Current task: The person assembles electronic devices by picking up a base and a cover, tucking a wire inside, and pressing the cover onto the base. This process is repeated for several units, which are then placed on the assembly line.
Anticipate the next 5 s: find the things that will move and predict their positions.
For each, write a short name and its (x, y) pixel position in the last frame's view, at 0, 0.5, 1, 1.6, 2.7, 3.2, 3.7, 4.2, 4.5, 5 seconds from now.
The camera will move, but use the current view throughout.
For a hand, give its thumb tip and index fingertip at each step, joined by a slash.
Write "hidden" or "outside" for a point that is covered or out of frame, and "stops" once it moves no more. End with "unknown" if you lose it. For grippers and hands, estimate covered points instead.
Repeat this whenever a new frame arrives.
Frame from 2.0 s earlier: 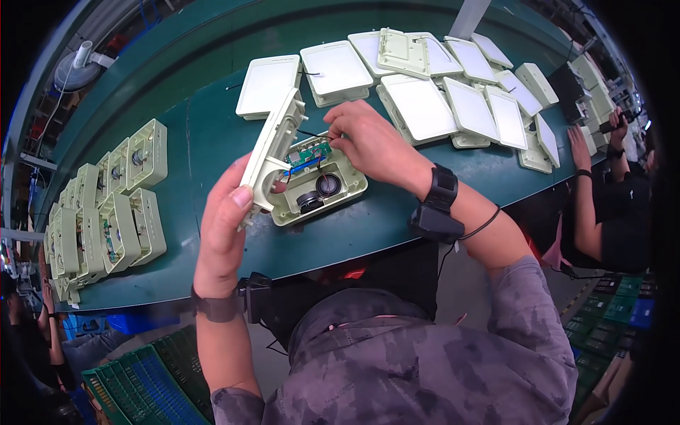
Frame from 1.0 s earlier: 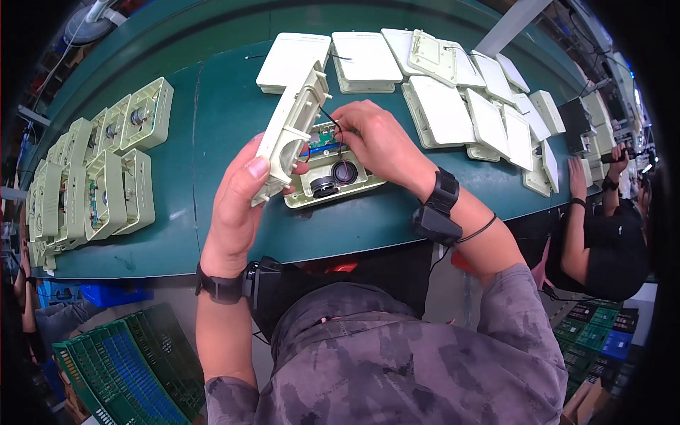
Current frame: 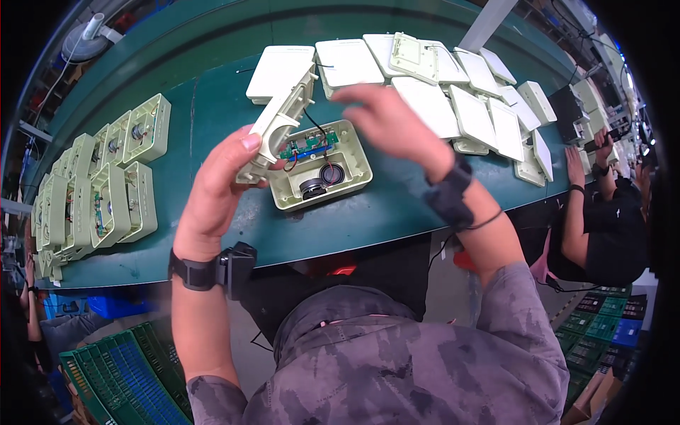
pale green cover with white panel: (279, 119) (346, 115) (342, 109) (347, 85) (318, 80) (314, 109) (309, 116) (289, 151) (286, 152) (273, 153)
pale green base with speaker and circuit board: (319, 167) (319, 167) (319, 167) (317, 169) (296, 151) (301, 158) (303, 159) (304, 181) stops
left hand: (247, 132)/(279, 128) (309, 173)/(298, 108) (288, 124)/(268, 85) (285, 168)/(277, 148) (353, 148)/(347, 145) (371, 180)/(341, 158) (373, 179)/(340, 151) (368, 178)/(350, 183) (370, 182)/(352, 186) (369, 187)/(352, 190)
right hand: (344, 118)/(339, 103) (369, 152)/(347, 104) (358, 153)/(343, 111) (364, 132)/(346, 109) (339, 110)/(322, 95) (331, 140)/(334, 105) (338, 143)/(333, 109) (336, 171)/(312, 126) (336, 172)/(310, 132) (340, 173)/(310, 136)

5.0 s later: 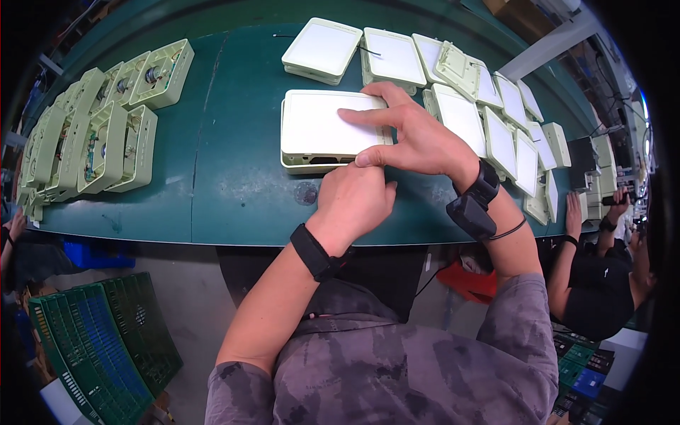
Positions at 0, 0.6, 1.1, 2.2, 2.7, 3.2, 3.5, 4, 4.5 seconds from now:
pale green cover with white panel: (334, 123) (327, 128) (328, 135) (634, 209) (643, 192) (648, 178) (648, 178) hidden hidden
pale green base with speaker and circuit board: (327, 164) (328, 164) (323, 172) (455, 186) (592, 162) (634, 179) (634, 179) (634, 179) hidden
pale green cover with white panel: (322, 47) (322, 47) (322, 47) (322, 47) (322, 47) (322, 47) (322, 47) (365, 39) (421, 86)
pale green base with speaker and circuit board: (102, 148) (102, 148) (102, 148) (102, 148) (102, 148) (102, 148) (102, 148) (97, 167) (165, 156)
left hand: (387, 186)/(368, 185) (389, 193)/(369, 187) (333, 189)/(318, 166) (429, 200)/(430, 117) (279, 206)/(275, 195) (50, 182)/(43, 177) (133, 169)/(66, 180) (129, 175)/(79, 196) (208, 192)/(120, 180)
right hand: (365, 164)/(343, 118) (363, 162)/(340, 117) (351, 170)/(336, 124) (505, 214)/(497, 153) (575, 169)/(589, 163) (592, 130)/(593, 113) (413, 73)/(422, 28) (391, 71)/(386, 47) (476, 121)/(459, 102)

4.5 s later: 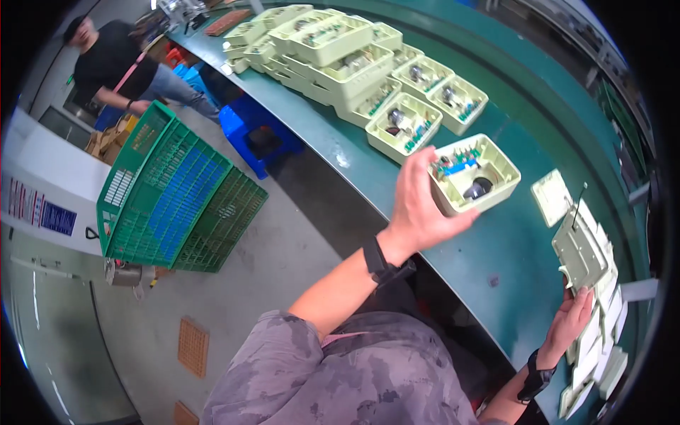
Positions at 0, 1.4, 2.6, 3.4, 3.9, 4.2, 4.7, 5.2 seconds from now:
pale green cover with white panel: (579, 252) (572, 272) (509, 270) (542, 226) (545, 212) (524, 207) stops
pale green base with speaker and circuit board: (473, 175) (510, 249) (517, 247) stops
left hand: (466, 213)/(429, 151) (486, 250)/(506, 212) (475, 290)/(506, 233) (541, 242)/(541, 208) (536, 227)/(537, 200) (514, 219)/(517, 201) (516, 220)/(515, 201) (512, 225)/(515, 203)
right hand: (586, 292)/(586, 274) (570, 304)/(568, 281) (541, 274)/(530, 267) (535, 241)/(539, 232) (533, 238)/(535, 234) (522, 234)/(524, 232) (519, 235)/(521, 237) (519, 233)/(522, 237)

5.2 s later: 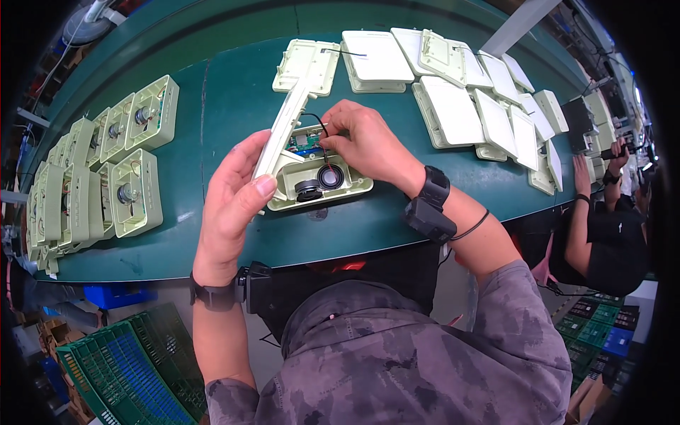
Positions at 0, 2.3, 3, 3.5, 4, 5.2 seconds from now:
pale green cover with white panel: (280, 138) (312, 134) (301, 115) (317, 153) (318, 158) (296, 176)
pale green base with speaker and circuit board: (319, 171) (319, 171) (304, 170) (313, 192) (318, 196) (294, 217)
left hand: (270, 181)/(271, 136) (314, 165)/(286, 89) (386, 173)/(365, 158) (378, 195)/(362, 204) (376, 200)/(363, 210) (338, 238)/(325, 226)
right hand: (326, 141)/(333, 140) (352, 148)/(322, 95) (336, 149)/(328, 107) (345, 197)/(328, 146) (350, 197)/(327, 152) (326, 219)/(307, 173)

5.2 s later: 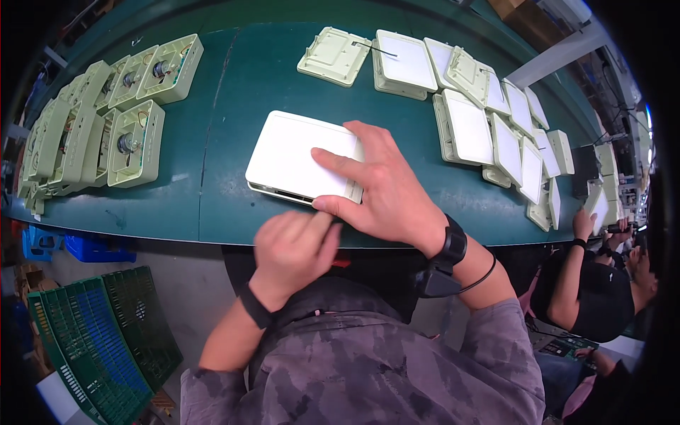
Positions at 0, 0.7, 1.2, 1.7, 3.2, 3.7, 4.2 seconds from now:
pale green cover with white panel: (306, 157) (303, 171) (561, 127) (569, 158) hidden hidden hidden
pale green base with speaker and circuit board: (295, 198) (298, 216) (561, 145) (577, 161) hidden hidden hidden
pale green cover with white panel: (335, 55) (335, 55) (335, 55) (335, 55) (424, 139) (445, 107) (245, 128)
pale green base with speaker and circuit board: (135, 143) (135, 143) (135, 143) (136, 140) (237, 163) (370, 148) (323, 151)
left hand: (334, 229)/(324, 214) (252, 181)/(253, 158) (377, 165)/(365, 96) (150, 166)/(100, 163) (202, 144)/(189, 127) (343, 170)/(341, 137) (217, 167)/(254, 109)
right hand: (326, 206)/(318, 156) (321, 219)/(329, 151) (557, 174)/(570, 154) (571, 172)/(579, 171) (474, 161)/(453, 140) (490, 157)/(465, 126) (371, 160)/(386, 132)

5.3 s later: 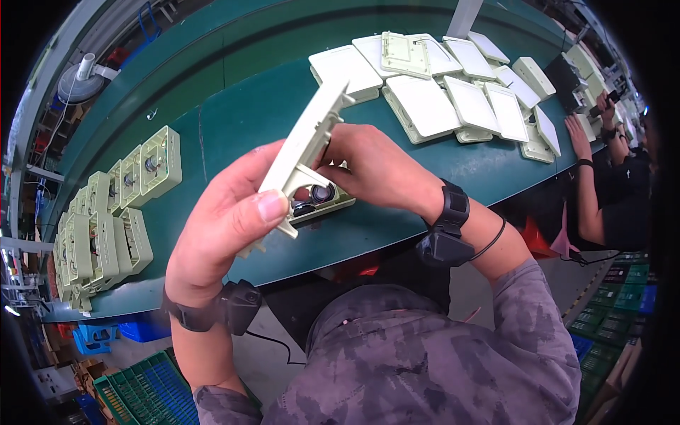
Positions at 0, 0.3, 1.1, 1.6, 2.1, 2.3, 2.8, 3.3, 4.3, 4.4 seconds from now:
pale green cover with white panel: (297, 157) (285, 155) (254, 170) (257, 168) (257, 159) (259, 160) (265, 160) (257, 153) (312, 123) (314, 128)
pale green base with speaker and circuit board: (317, 197) (317, 197) (317, 197) (317, 197) (317, 197) (317, 197) (317, 197) (317, 197) (309, 183) (309, 184)
left hand: (286, 206)/(307, 151) (265, 196)/(288, 147) (234, 188)/(259, 164) (235, 183)/(261, 162) (237, 175)/(261, 160) (240, 176)/(262, 160) (241, 178)/(263, 160) (245, 172)/(260, 155) (272, 179)/(270, 173) (274, 181)/(271, 178)
right hand: (328, 172)/(318, 160) (330, 160)/(327, 154) (320, 160)/(323, 158) (321, 161)/(324, 157) (321, 158)/(323, 155) (320, 158)/(322, 155) (322, 156)/(319, 153) (319, 114)/(318, 103) (340, 137)/(327, 120) (342, 139)/(328, 120)

